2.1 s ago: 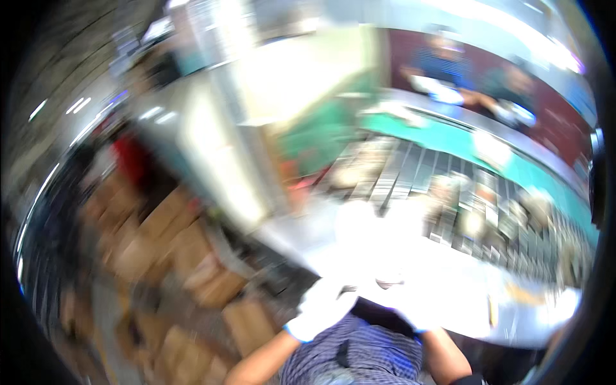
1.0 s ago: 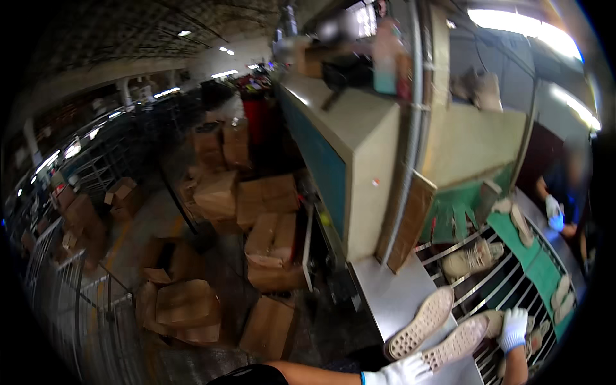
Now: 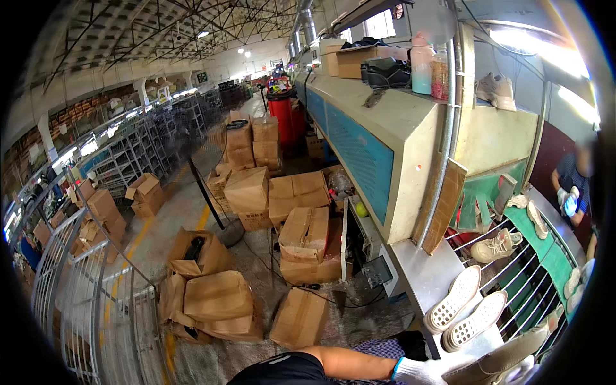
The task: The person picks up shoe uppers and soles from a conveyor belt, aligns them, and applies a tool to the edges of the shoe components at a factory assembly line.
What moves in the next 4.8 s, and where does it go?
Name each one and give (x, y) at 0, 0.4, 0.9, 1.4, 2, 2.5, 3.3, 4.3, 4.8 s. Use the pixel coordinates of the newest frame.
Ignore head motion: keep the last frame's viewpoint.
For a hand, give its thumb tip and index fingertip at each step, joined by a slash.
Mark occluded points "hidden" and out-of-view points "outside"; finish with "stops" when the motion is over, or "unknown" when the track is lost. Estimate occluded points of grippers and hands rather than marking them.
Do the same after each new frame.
beige rubber shoe sole: (475, 321) (475, 321) (469, 332) outside outside outside (475, 375) (432, 372) (435, 376)
khaki laced shoe upper: (501, 358) outside outside outside outside outside outside outside outside
left hand: (463, 379)/(468, 372) (482, 356)/(481, 350) (489, 317)/(488, 293) (476, 368)/(501, 351) outside outside (478, 368)/(490, 354) (443, 348)/(447, 352) (450, 356)/(453, 358)
right hand: (472, 328)/(486, 302) outside/(465, 381) outside outside outside outside outside outside/(445, 378) outside/(450, 377)

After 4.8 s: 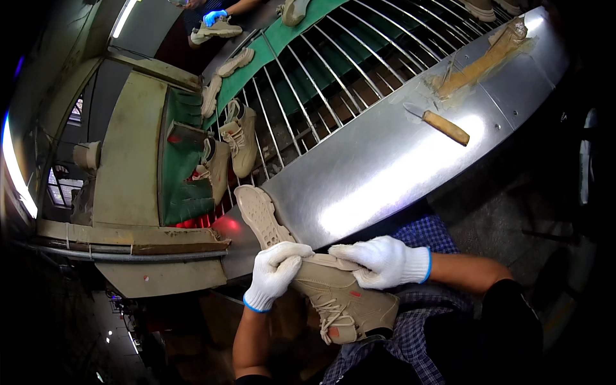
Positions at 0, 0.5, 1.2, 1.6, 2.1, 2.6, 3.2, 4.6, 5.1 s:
beige rubber shoe sole: (332, 261) (321, 272) (342, 260) (353, 254) (341, 264) (353, 252) (316, 318) (405, 279) (405, 275)
khaki laced shoe upper: (344, 300) (339, 308) (345, 309) (381, 284) (366, 293) (370, 293) (339, 303) (392, 241) (389, 240)
left hand: (298, 261)/(306, 250) (276, 261)/(291, 257) (281, 239)/(286, 225) (359, 277)/(339, 260) (344, 275)/(338, 243) (351, 289)/(339, 257) (313, 251)/(322, 237) (406, 296)/(386, 274) (406, 293)/(383, 270)
right hand: (358, 269)/(334, 247) (363, 287)/(332, 272) (311, 271)/(292, 238) (373, 213)/(358, 193) (365, 269)/(348, 224) (368, 257)/(359, 212) (330, 282)/(302, 206) (409, 301)/(412, 263) (406, 298)/(409, 252)

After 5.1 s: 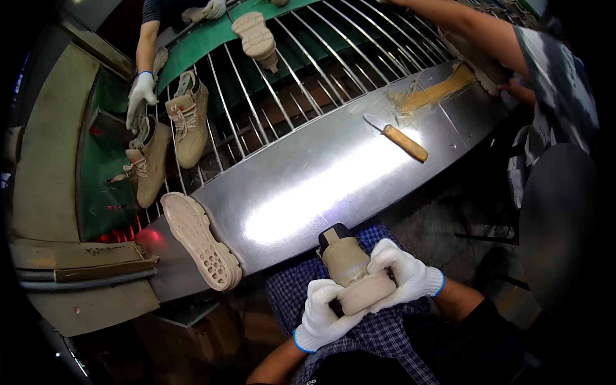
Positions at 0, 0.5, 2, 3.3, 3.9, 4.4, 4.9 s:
beige rubber shoe sole: (367, 292) (364, 288) (279, 179) (289, 174) (279, 170) (285, 176) (281, 180)
khaki laced shoe upper: (346, 258) (350, 262) (234, 183) (287, 202) (296, 213) (303, 214) (303, 214)
wooden-handled knife: (398, 139) (398, 139) (398, 139) (409, 135) (328, 169) (329, 175) (326, 160)
left hand: (366, 307)/(344, 289) (360, 304)/(335, 284) (224, 172)/(182, 149) (362, 219)/(356, 200) (266, 207)/(263, 185) (296, 222)/(270, 188) (300, 224)/(276, 200)
right hand: (371, 313)/(371, 271) (366, 303)/(363, 250) (215, 126)/(210, 83) (418, 147)/(417, 133) (330, 185)/(344, 175) (338, 188)/(349, 167) (330, 177)/(329, 154)

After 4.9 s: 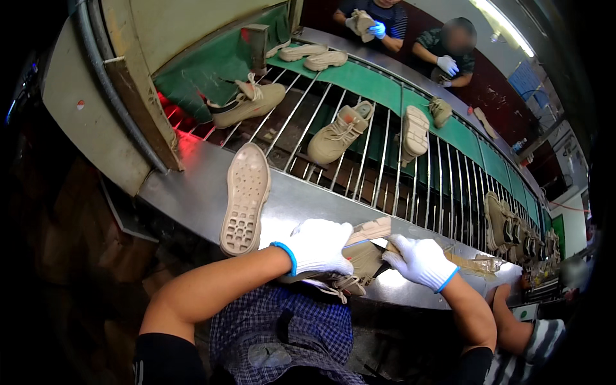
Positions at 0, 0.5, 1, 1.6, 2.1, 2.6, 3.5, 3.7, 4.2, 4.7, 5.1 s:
beige rubber shoe sole: (361, 233) (364, 240) (366, 245) (378, 237) (376, 238) (373, 248) (355, 247) (356, 251) (353, 245) (349, 257) (336, 261)
khaki laced shoe upper: (352, 265) (353, 271) (338, 277) (347, 272) (347, 270) (346, 275) (323, 269) (323, 273) (323, 270) (318, 279) (309, 279)
wooden-handled knife: (390, 246) (382, 259) (357, 272) (383, 266) (383, 266) (387, 240) (340, 261) (344, 266) (350, 267) (362, 272) (352, 261)
left hand: (349, 269)/(338, 239) (345, 275)/(339, 241) (343, 271)/(345, 241) (361, 267)/(365, 221) (358, 262)/(365, 220) (355, 273)/(371, 230) (324, 246)/(327, 235) (322, 251)/(327, 240) (328, 248)/(337, 237) (336, 253)/(342, 246) (322, 235)/(323, 223)
right hand: (384, 257)/(390, 244) (377, 267)/(378, 267) (350, 278)/(356, 269) (372, 273)/(384, 268) (369, 273)/(375, 271) (369, 251)/(368, 238) (341, 289)/(338, 260) (345, 289)/(338, 261) (350, 280)/(347, 254) (368, 285)/(363, 260) (372, 289)/(364, 264)

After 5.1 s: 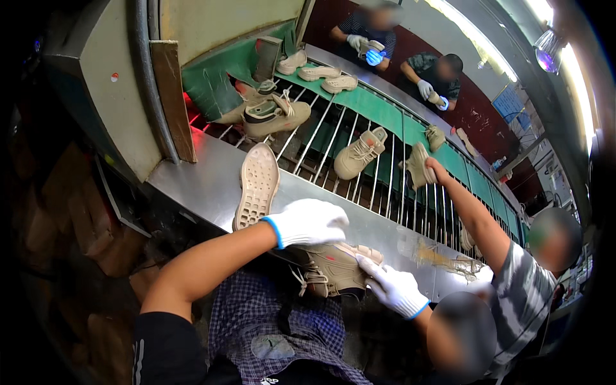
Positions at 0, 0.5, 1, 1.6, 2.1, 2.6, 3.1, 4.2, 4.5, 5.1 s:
beige rubber shoe sole: (354, 250) (327, 234) (322, 282) (383, 261) (449, 212) stops
beige rubber shoe sole: (256, 189) (256, 189) (256, 189) (256, 189) (256, 189) (256, 189) (256, 189) (298, 205) (337, 294) (358, 286)
khaki laced shoe upper: (330, 268) (326, 263) (290, 297) (358, 249) (441, 203) stops
khaki laced shoe upper: (360, 154) (360, 154) (360, 154) (360, 154) (360, 154) (380, 165) (375, 214) (355, 295) (353, 311) (345, 324)
wooden-handled knife: (358, 257) (414, 265) stops
left hand: (339, 230)/(337, 221) (308, 217)/(305, 210) (334, 236)/(327, 238) (285, 214)/(286, 202) (218, 194)/(218, 191) (218, 193)/(215, 190) (337, 267)/(346, 237) (308, 160)/(309, 159) (335, 270)/(353, 251) (346, 284)/(355, 276)
right hand: (376, 281)/(369, 259) (360, 250)/(359, 246) (322, 293)/(321, 291) (391, 246)/(374, 242) (383, 169)/(403, 166) (386, 161)/(389, 167) (379, 222)/(359, 210) (365, 283)/(339, 275) (369, 299)/(345, 292) (347, 320)/(324, 315)

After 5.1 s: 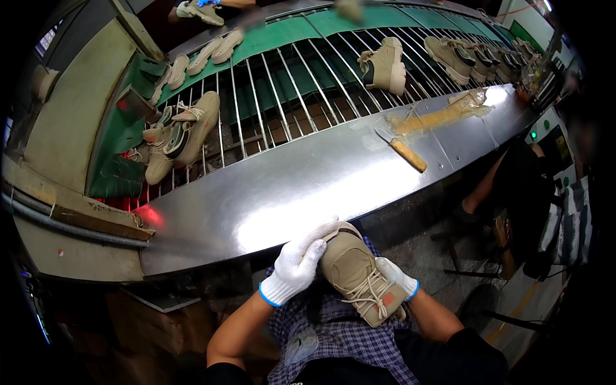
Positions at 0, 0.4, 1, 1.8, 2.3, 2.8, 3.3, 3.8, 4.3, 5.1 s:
beige rubber shoe sole: (343, 229) (335, 232) (330, 222) (253, 256) (274, 262) (269, 277) (277, 266) (286, 255) (288, 250) (284, 278)
khaki laced shoe upper: (361, 275) (359, 277) (335, 274) (288, 318) (287, 318) (284, 326) (306, 317) (319, 303) (313, 311) (304, 319)
left hand: (321, 241)/(330, 222) (317, 244)/(326, 225) (311, 246)/(297, 214) (229, 274)/(221, 253) (233, 264)/(238, 249) (223, 267)/(234, 256) (257, 216)/(272, 210) (299, 264)/(283, 247) (300, 249)/(304, 238) (296, 291)/(301, 253)
right hand: (373, 258)/(351, 266) (371, 259)/(347, 264) (347, 251)/(327, 256) (261, 253)/(246, 243) (305, 270)/(285, 244) (305, 293)/(280, 269) (292, 280)/(271, 218) (330, 229)/(318, 208) (332, 269)/(316, 229) (330, 272)/(322, 233)

